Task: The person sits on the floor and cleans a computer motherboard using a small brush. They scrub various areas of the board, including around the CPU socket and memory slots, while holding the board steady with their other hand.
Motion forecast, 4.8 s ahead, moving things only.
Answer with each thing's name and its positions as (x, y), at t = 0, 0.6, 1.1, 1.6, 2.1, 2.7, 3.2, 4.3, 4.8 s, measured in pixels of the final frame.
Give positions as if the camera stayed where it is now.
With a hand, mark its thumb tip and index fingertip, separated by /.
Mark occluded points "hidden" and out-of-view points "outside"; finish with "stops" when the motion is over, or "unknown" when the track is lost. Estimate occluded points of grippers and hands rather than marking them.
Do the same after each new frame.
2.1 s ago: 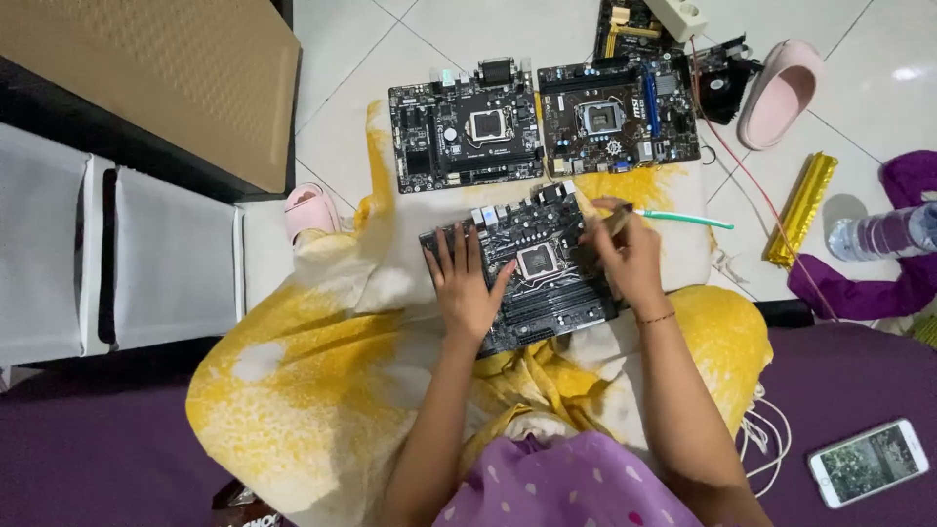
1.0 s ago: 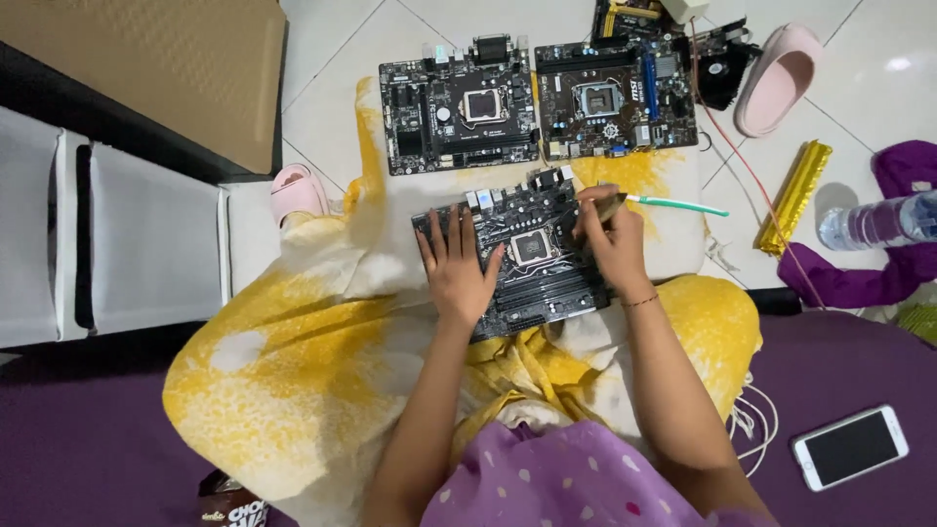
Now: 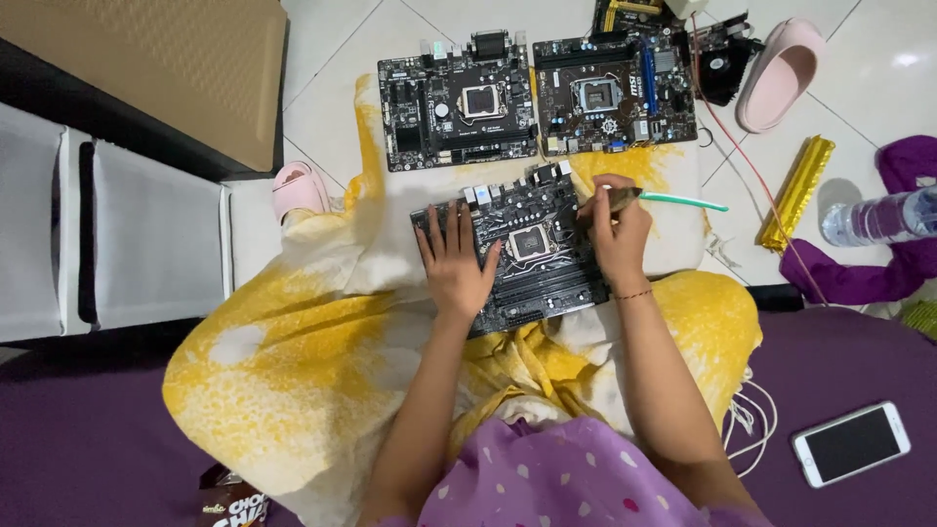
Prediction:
small wooden-handled brush: (611, 203) (612, 205) (596, 209) (606, 203) (596, 203) (565, 226) (543, 236) (534, 224) (542, 226)
right hand: (604, 190)/(598, 181) (606, 194)/(598, 185) (583, 200)/(576, 191) (597, 193)/(590, 184) (581, 190)/(581, 186) (534, 216)/(542, 216) (513, 228)/(516, 231) (526, 218)/(521, 215) (539, 212)/(533, 218)

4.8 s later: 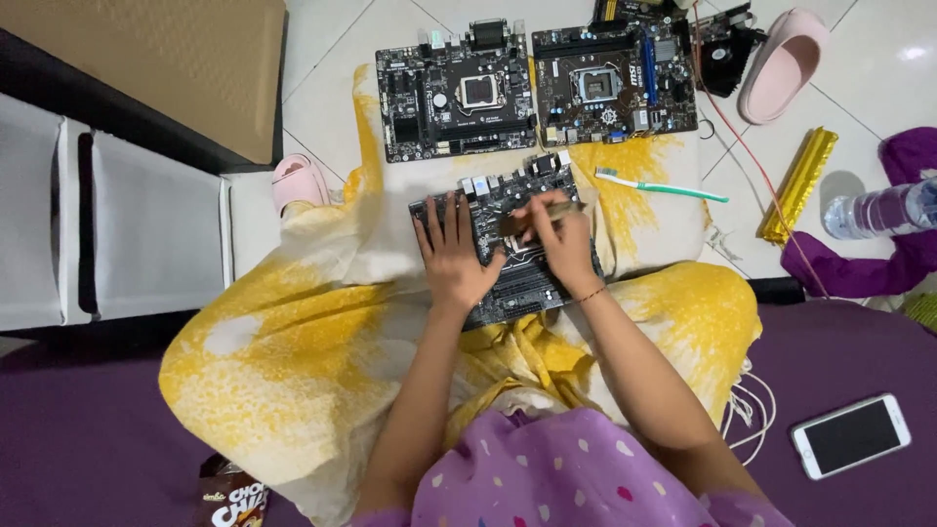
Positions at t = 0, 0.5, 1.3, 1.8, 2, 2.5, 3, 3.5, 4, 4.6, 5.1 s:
small wooden-handled brush: (539, 217) (540, 222) (528, 227) (526, 225) (531, 223) (528, 230) (533, 233) (526, 234) (572, 198) (586, 197) (597, 195)
left hand: (498, 246)/(466, 196) (476, 236)/(464, 198) stops
right hand: (535, 202)/(530, 209) (536, 207)/(530, 216) (517, 217)/(512, 224) (517, 214)/(513, 218) (526, 207)/(521, 215) (521, 214)/(518, 222) (525, 215)/(521, 222) (518, 240)/(523, 239) (556, 202)/(574, 207) (563, 195)/(571, 211) (577, 192)/(588, 203)

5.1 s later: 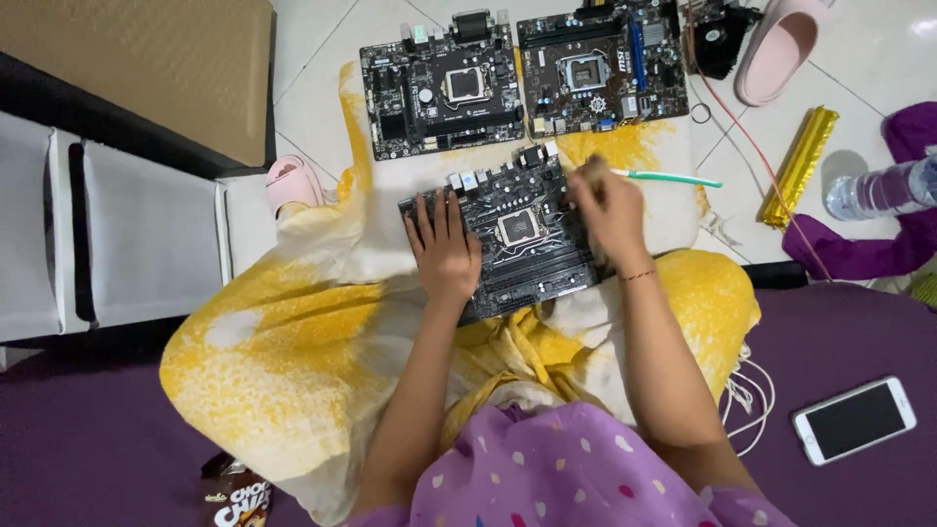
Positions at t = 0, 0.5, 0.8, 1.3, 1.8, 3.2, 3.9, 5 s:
small wooden-handled brush: (586, 184) (595, 177) (585, 181) (550, 193) (591, 183) (544, 205) (536, 204) (545, 215)
right hand: (565, 182)/(577, 193) (577, 170)/(575, 188) (565, 190)/(567, 198) (534, 207)/(534, 204) (571, 172)/(571, 182) (528, 198)/(520, 197) (518, 200)/(513, 200) (528, 197)/(526, 201)

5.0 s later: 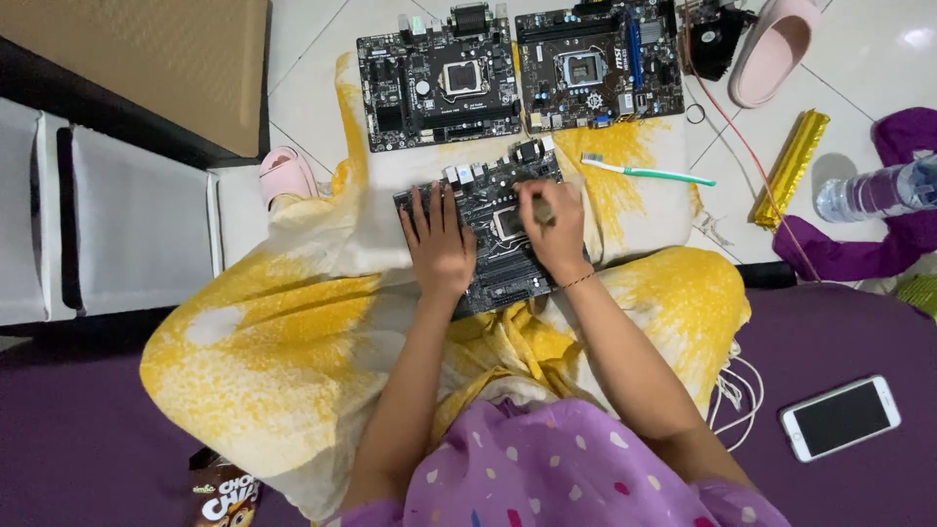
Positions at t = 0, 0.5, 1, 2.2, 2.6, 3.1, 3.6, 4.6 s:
small wooden-handled brush: (540, 209) (552, 204) (558, 205) (586, 185) (576, 193) (568, 196) (572, 196) (549, 198)
right hand: (524, 191)/(522, 195) (539, 181)/(534, 197) (537, 193)/(538, 211) (563, 172)/(571, 187) (544, 185)/(556, 186) (554, 180)/(547, 183) (560, 177)/(556, 183) (529, 187)/(528, 205)

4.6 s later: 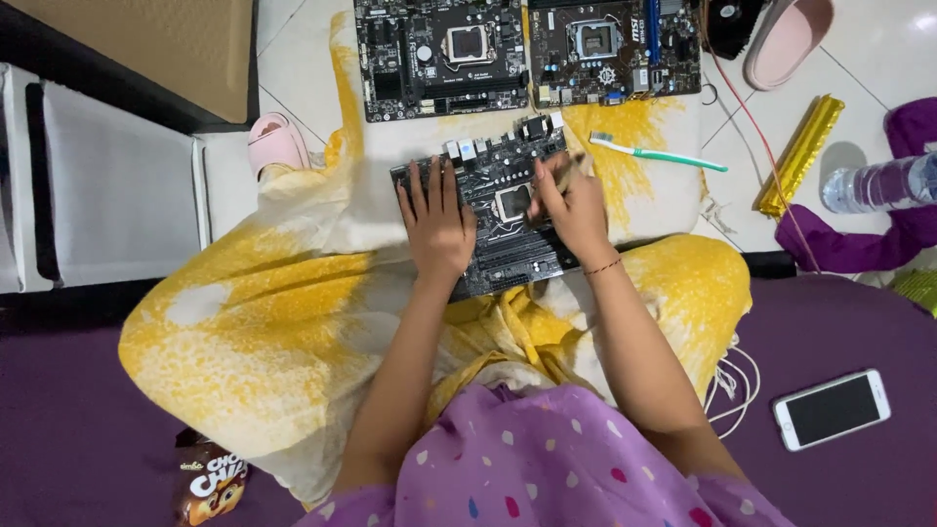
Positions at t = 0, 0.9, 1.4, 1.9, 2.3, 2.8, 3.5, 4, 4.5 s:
small wooden-handled brush: (556, 179) (556, 191) (553, 191) stops
right hand: (536, 166)/(533, 185) (528, 172)/(539, 184) (529, 169)/(531, 190) (521, 177)/(528, 197) (530, 171)/(538, 186) (525, 181)/(532, 193) (518, 190)/(526, 198) stops

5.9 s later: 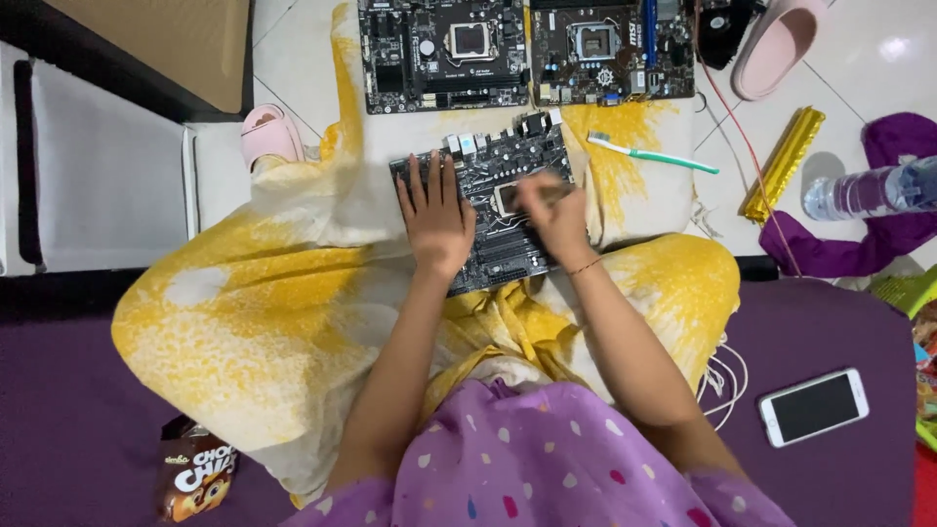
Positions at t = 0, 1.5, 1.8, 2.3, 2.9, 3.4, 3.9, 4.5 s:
small wooden-handled brush: (542, 195) (568, 190) (567, 192) (551, 191) (522, 202) (523, 195) (562, 182) (567, 200)
right hand: (513, 181)/(512, 193) (545, 177)/(544, 188) (535, 183)/(537, 187) (530, 171)/(526, 183) (489, 200)/(495, 200) (502, 182)/(502, 188) (540, 169)/(537, 165) (534, 201)/(527, 190)

